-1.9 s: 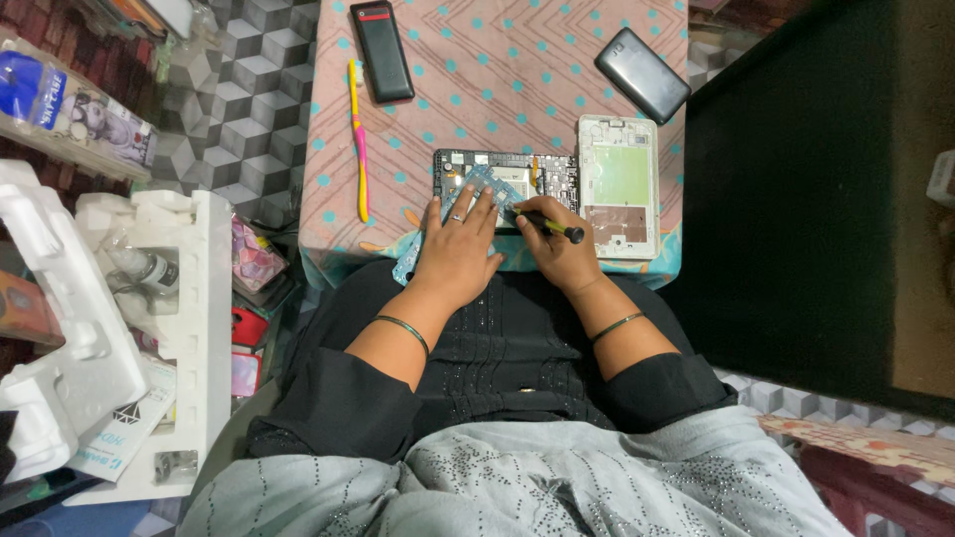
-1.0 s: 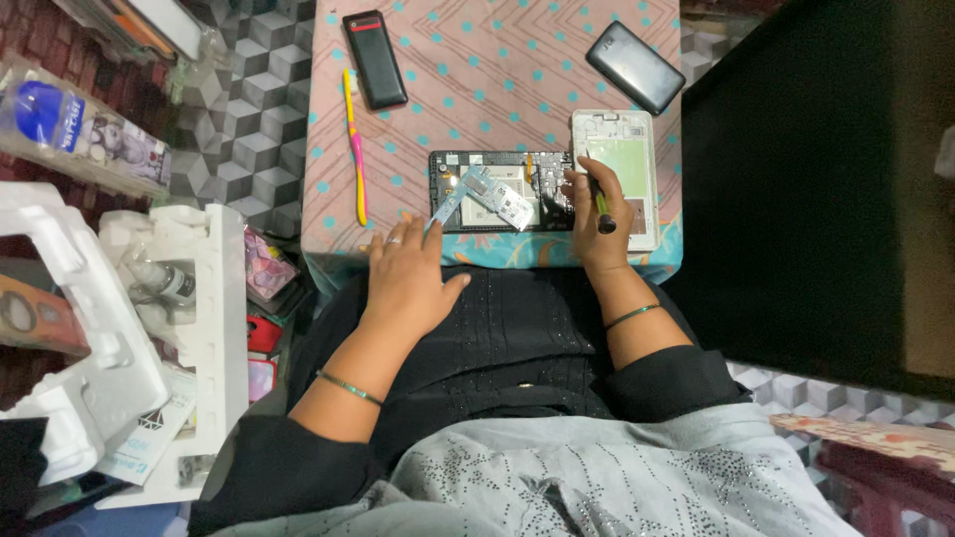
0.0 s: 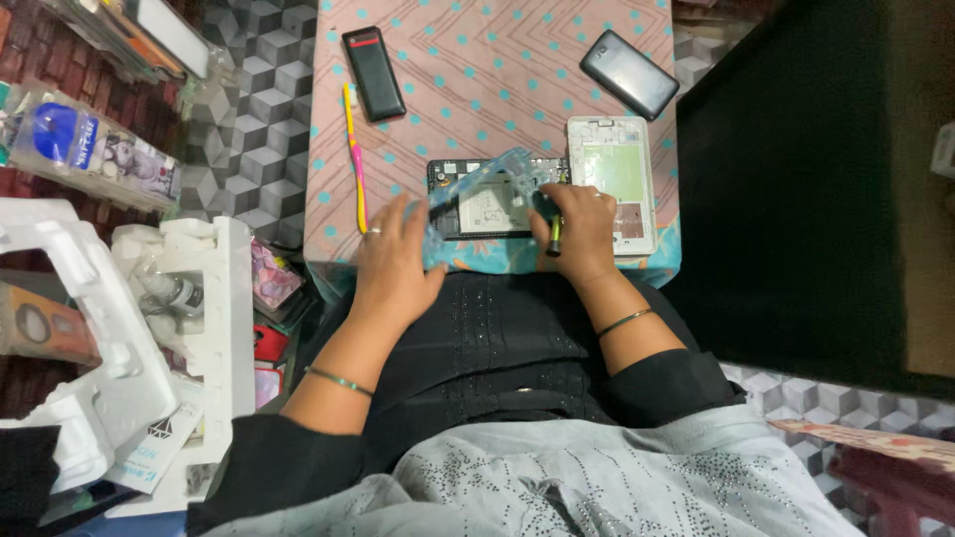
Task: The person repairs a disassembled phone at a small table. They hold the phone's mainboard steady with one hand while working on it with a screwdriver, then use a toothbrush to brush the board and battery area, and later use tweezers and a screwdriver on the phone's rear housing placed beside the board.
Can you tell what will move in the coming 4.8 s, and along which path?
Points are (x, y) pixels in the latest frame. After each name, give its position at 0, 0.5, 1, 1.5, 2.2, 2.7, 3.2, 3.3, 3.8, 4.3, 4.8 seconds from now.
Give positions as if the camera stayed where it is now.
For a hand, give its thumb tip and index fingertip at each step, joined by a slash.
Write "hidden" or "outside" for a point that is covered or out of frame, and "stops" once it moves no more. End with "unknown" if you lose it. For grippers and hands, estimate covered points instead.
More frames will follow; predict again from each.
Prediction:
black and green screwdriver: (555, 228) (558, 223) (551, 226) (555, 226) (547, 223) (541, 220) (543, 223) (537, 230) (533, 228) stops
left hand: (442, 268)/(422, 206) (447, 208)/(430, 172) (450, 217)/(430, 178) (475, 239)/(438, 184) (471, 236)/(435, 189) (461, 228)/(429, 188) (468, 228)/(423, 180) (468, 229)/(423, 183) (465, 231)/(431, 191) stops
right hand: (531, 217)/(542, 194) (533, 212)/(553, 194) (537, 222)/(551, 202) (548, 222)/(553, 203) (540, 224)/(542, 187) (530, 222)/(535, 191) (530, 222)/(535, 197) (528, 229)/(532, 205) (522, 234)/(526, 200) (520, 210)/(526, 201) (519, 216)/(523, 185)

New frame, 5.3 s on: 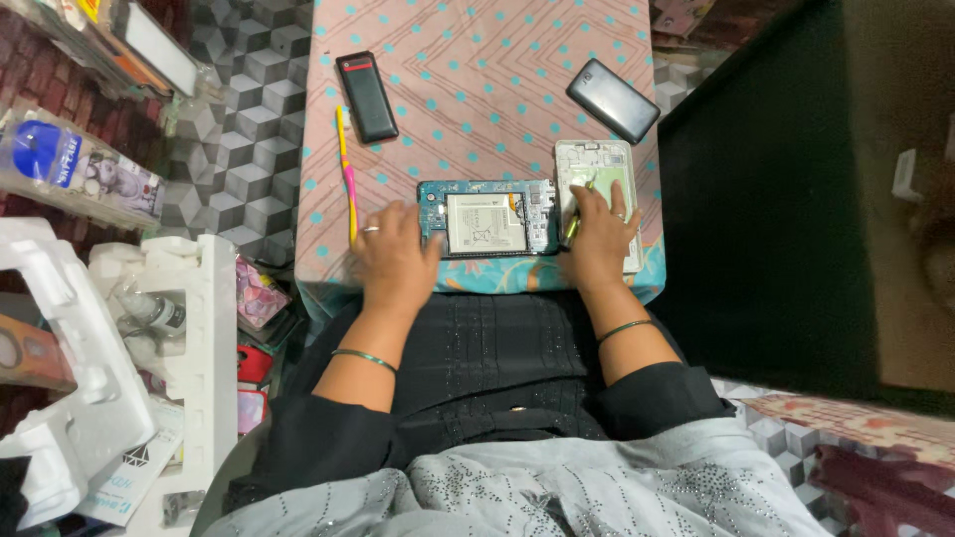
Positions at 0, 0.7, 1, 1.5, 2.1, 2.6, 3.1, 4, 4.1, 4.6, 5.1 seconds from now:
black and green screwdriver: (575, 221) (585, 222) (553, 219) stops
yellow and pink toothbrush: (348, 179) (348, 178) (448, 184) (501, 213) (477, 241) (480, 247) (472, 229) (563, 223) (561, 231) (578, 222) (586, 269)
left hand: (439, 242)/(415, 207) (360, 227)/(350, 213) (450, 248)/(451, 230) (463, 274)/(455, 253) (436, 264)/(417, 237) (434, 263)/(400, 206) (433, 261)/(420, 226) (444, 262)/(430, 223) stops
right hand: (573, 233)/(572, 188) (585, 220)/(577, 190) (535, 224)/(543, 192) (499, 240)/(501, 212) (487, 252)/(473, 235) (495, 259)/(479, 242) (486, 245)/(473, 227) (571, 241)/(563, 217) (568, 252)/(560, 227) (583, 239)/(576, 220) (593, 287)/(587, 268)

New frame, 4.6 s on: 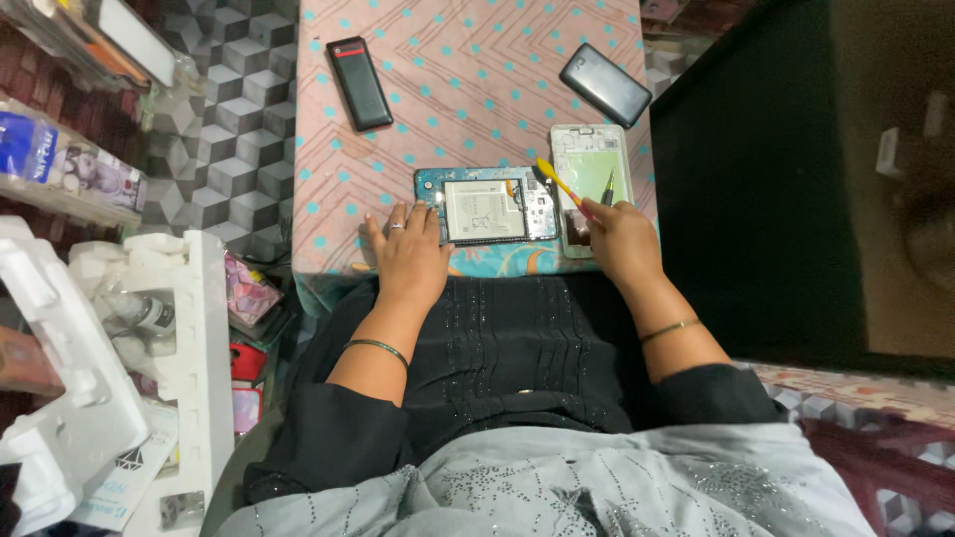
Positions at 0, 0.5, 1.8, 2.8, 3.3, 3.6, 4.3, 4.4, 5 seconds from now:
yellow and pink toothbrush: (583, 207) (594, 255) (575, 204) (511, 217) (491, 264) (496, 233) (495, 221) (514, 215) (508, 215)
left hand: (451, 247)/(432, 208) (450, 254)/(431, 214) (452, 259)/(431, 217) (453, 256)/(431, 211) (453, 254)/(412, 183) (454, 260)/(412, 190) (457, 257)/(419, 194) (455, 254)/(430, 203) (457, 253)/(435, 218)
right hand: (592, 223)/(584, 204) (605, 272)/(598, 253) (583, 219)/(577, 199) (523, 234)/(513, 216) (507, 277)/(490, 259) (512, 254)/(495, 236) (508, 237)/(498, 216) (530, 233)/(522, 213) (523, 236)/(511, 212)

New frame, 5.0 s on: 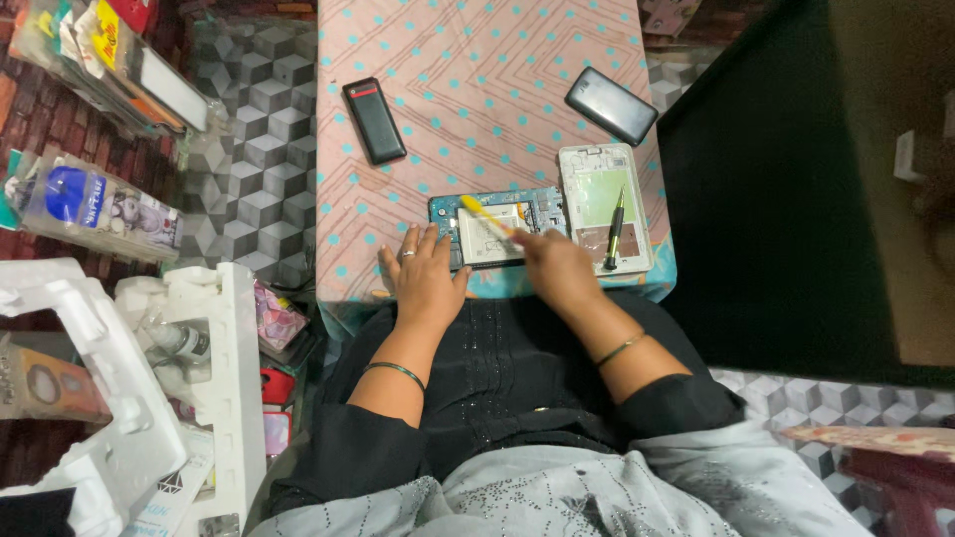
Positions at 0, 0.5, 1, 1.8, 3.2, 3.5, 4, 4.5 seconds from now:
yellow and pink toothbrush: (515, 234) (583, 242) (588, 227) (589, 263) (531, 239) (494, 233) (498, 253) (518, 270)
left hand: (468, 272)/(446, 240) (467, 273)/(445, 240) (467, 273)/(446, 240) (466, 276)/(445, 241) (468, 278)/(448, 241) (470, 280)/(448, 241) (459, 274)/(420, 217) (462, 285)/(448, 247)
right hand: (530, 254)/(517, 232) (591, 264)/(586, 242) (600, 245)/(595, 227) (599, 281)/(591, 260) (546, 258)/(535, 236) (504, 246)/(493, 230) (512, 269)/(495, 251) (536, 285)/(523, 267)

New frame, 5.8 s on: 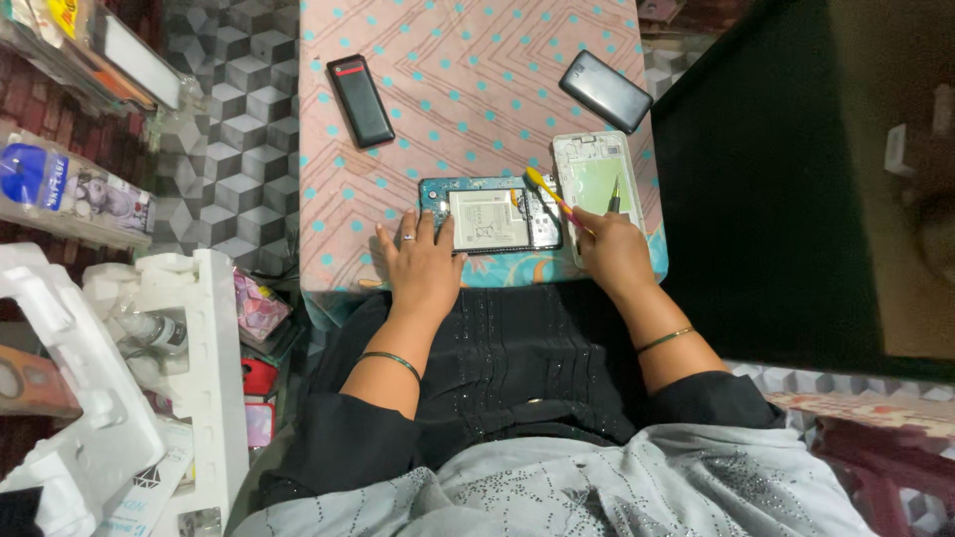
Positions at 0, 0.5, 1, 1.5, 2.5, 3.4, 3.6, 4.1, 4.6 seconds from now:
yellow and pink toothbrush: (570, 212) (592, 248) (609, 255) (582, 240) (539, 214) (492, 235) (492, 266) (515, 225) (565, 215)
left hand: (462, 256)/(448, 219) (461, 258)/(455, 223) (462, 256)/(456, 223) (463, 256)/(456, 222) (459, 255)/(437, 224) (425, 236)/(408, 191) (427, 234)/(417, 194) (455, 248)/(437, 216) (460, 258)/(443, 223)
right hand: (581, 231)/(573, 210) (610, 267)/(604, 246) (620, 271)/(618, 250) (595, 256)/(589, 238) (548, 231)/(543, 212) (508, 255)/(494, 233) (510, 278)/(494, 258) (525, 238)/(518, 219) (575, 235)/(569, 212)

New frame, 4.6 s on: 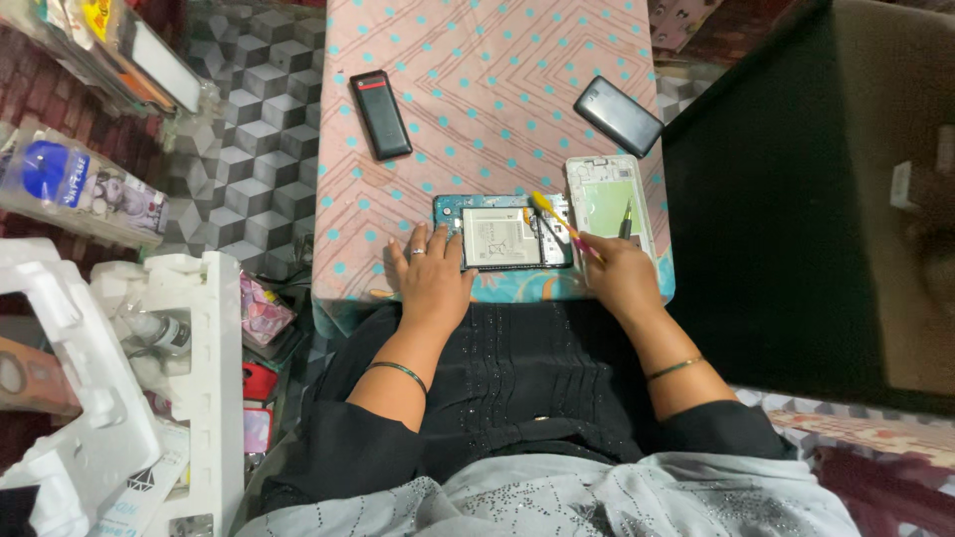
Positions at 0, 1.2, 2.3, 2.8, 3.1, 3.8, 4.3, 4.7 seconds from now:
yellow and pink toothbrush: (577, 237) (598, 257) (600, 282) (570, 252) (563, 238) (489, 233) (503, 259) (519, 258)
left hand: (472, 275)/(456, 240) (465, 268)/(445, 236) (467, 270)/(449, 238) (468, 271)/(449, 237) (467, 275)/(447, 239) (468, 271)/(445, 233) (430, 243)/(416, 211) (441, 251)/(442, 232)
right hand: (587, 257)/(581, 234) (609, 276)/(607, 256) (610, 301)/(604, 280) (584, 272)/(580, 248) (576, 258)/(566, 237) (502, 248)/(494, 229) (515, 277)/(502, 258) (536, 273)/(521, 255)

